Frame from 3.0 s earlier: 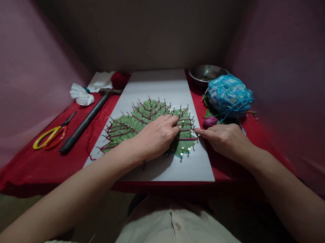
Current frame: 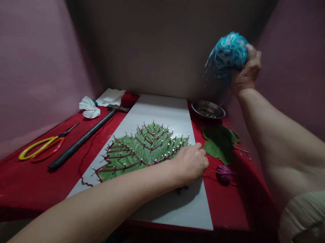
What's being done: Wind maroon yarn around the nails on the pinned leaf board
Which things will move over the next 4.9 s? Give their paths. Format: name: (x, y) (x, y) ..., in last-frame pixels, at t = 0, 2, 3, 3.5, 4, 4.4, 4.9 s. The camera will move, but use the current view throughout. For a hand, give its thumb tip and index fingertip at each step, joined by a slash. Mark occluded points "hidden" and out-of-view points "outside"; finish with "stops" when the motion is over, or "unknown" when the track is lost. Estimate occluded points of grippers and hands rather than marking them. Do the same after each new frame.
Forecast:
blue and white yarn ball: (230, 55) (209, 104) stops
maroon yarn strand: (211, 175) (210, 162) (204, 157) (197, 163) (197, 162) (197, 160) (192, 160)
left hand: (199, 164)/(198, 167) (199, 159)/(197, 164) (198, 152)/(205, 153) (176, 157)/(181, 159) (177, 166)/(189, 163) stops
right hand: (231, 67)/(241, 43) (240, 118)/(232, 115) (203, 161)/(205, 166) (202, 161)/(202, 166) (202, 159)/(201, 163) (202, 156)/(200, 159) (195, 160)/(194, 163)

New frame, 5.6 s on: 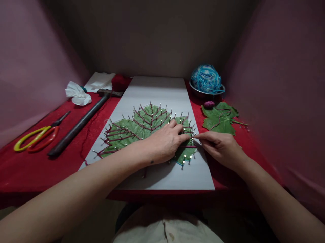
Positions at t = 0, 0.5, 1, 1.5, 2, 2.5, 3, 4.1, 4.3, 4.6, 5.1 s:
maroon yarn strand: (192, 137) (195, 137) (198, 139) (199, 134) (195, 128) (196, 127) (184, 123) (181, 136) (180, 136) (180, 137) (178, 137)
left hand: (177, 141)/(189, 139) (179, 140)/(193, 136) (181, 139)/(192, 138) (198, 141)/(195, 143) (193, 135)/(191, 140) (187, 134)/(186, 138) (175, 132)/(175, 138) (172, 133)/(174, 139) (172, 133)/(174, 139) (172, 132)/(173, 138) (168, 129)/(169, 132)
right hand: (201, 140)/(194, 139) (201, 141)/(194, 139) (208, 139)/(205, 146) (200, 137)/(199, 140) (198, 126)/(196, 130) (204, 126)/(201, 129) (190, 122)/(188, 124) (195, 137)/(190, 144) (194, 137)/(185, 144) (193, 140)/(187, 146) (194, 141)/(192, 147)

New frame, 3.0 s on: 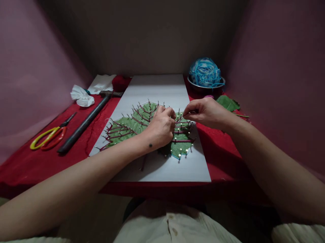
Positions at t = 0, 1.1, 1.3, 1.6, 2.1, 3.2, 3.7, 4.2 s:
maroon yarn strand: (180, 118) (178, 131) (177, 131) (177, 132) (174, 132) (175, 132) (175, 128) (172, 123)
left hand: (171, 127)/(172, 134) (169, 128)/(171, 134) (169, 128)/(171, 135) (169, 127)/(170, 133) (164, 124)/(165, 127) (166, 129)/(164, 137) (166, 126)/(163, 131) (165, 127)/(163, 131)
right hand: (186, 117)/(184, 119) (191, 131)/(187, 139) (191, 132)/(183, 139) (190, 135)/(185, 140) (191, 135)/(189, 142) (190, 135)/(187, 141) (191, 133)/(183, 139) (181, 119)/(175, 123)

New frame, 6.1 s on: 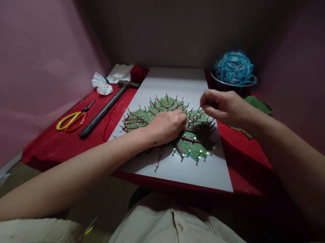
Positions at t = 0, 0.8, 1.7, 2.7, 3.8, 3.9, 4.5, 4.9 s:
maroon yarn strand: (194, 115) (193, 121) (190, 117) (191, 128) (190, 129) (190, 129) (191, 127) (197, 128)
left hand: (183, 124)/(181, 125) (177, 125)/(179, 130) (180, 125)/(179, 130) (175, 125)/(180, 128) (178, 127)/(178, 131) (178, 127)/(178, 132) (182, 121)/(183, 122) (190, 138)/(195, 138)
right hand: (204, 111)/(201, 112) (202, 116)/(200, 118) (199, 110)/(194, 115) (211, 120)/(198, 126) (210, 123)/(195, 128) (210, 123)/(195, 128) stops

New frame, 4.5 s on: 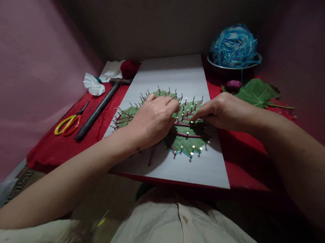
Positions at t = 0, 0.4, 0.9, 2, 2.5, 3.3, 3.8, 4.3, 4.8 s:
maroon yarn strand: (184, 122) (191, 121) (184, 123) (173, 110) (183, 123) (182, 117) (181, 116) (177, 114) (178, 120)
left hand: (172, 116)/(175, 116) (183, 133)/(190, 133) (173, 120)/(172, 122) (171, 121)/(170, 123) (173, 121)/(176, 120) (173, 121)/(175, 125) (173, 120)/(175, 124) (171, 120)/(172, 125) (172, 120)/(175, 118)
right hand: (203, 116)/(189, 121) (202, 116)/(190, 119) (202, 116)/(190, 122) (174, 106)/(173, 109) (191, 119)/(189, 123) (190, 115)/(188, 120) (188, 111)/(188, 115) (179, 112)/(181, 114) (189, 122)/(183, 126)

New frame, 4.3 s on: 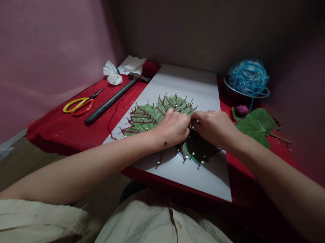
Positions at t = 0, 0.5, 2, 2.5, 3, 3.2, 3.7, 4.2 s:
maroon yarn strand: (191, 122) (192, 127) (195, 129) (200, 124) (200, 119) (197, 123) (197, 125) (197, 126)
left hand: (185, 126)/(184, 131) (186, 126)/(189, 125) (188, 130)/(185, 133) (191, 126)/(190, 127) (192, 126)/(193, 127) (191, 125)/(191, 127) (191, 126)/(191, 128) (191, 128)/(189, 130)
right hand: (194, 121)/(194, 123) (202, 132)/(194, 134) (202, 131)/(195, 134) (205, 127)/(201, 131) (200, 119)/(199, 121) (199, 126)/(196, 130) (202, 128)/(202, 139) (199, 129)/(206, 141)

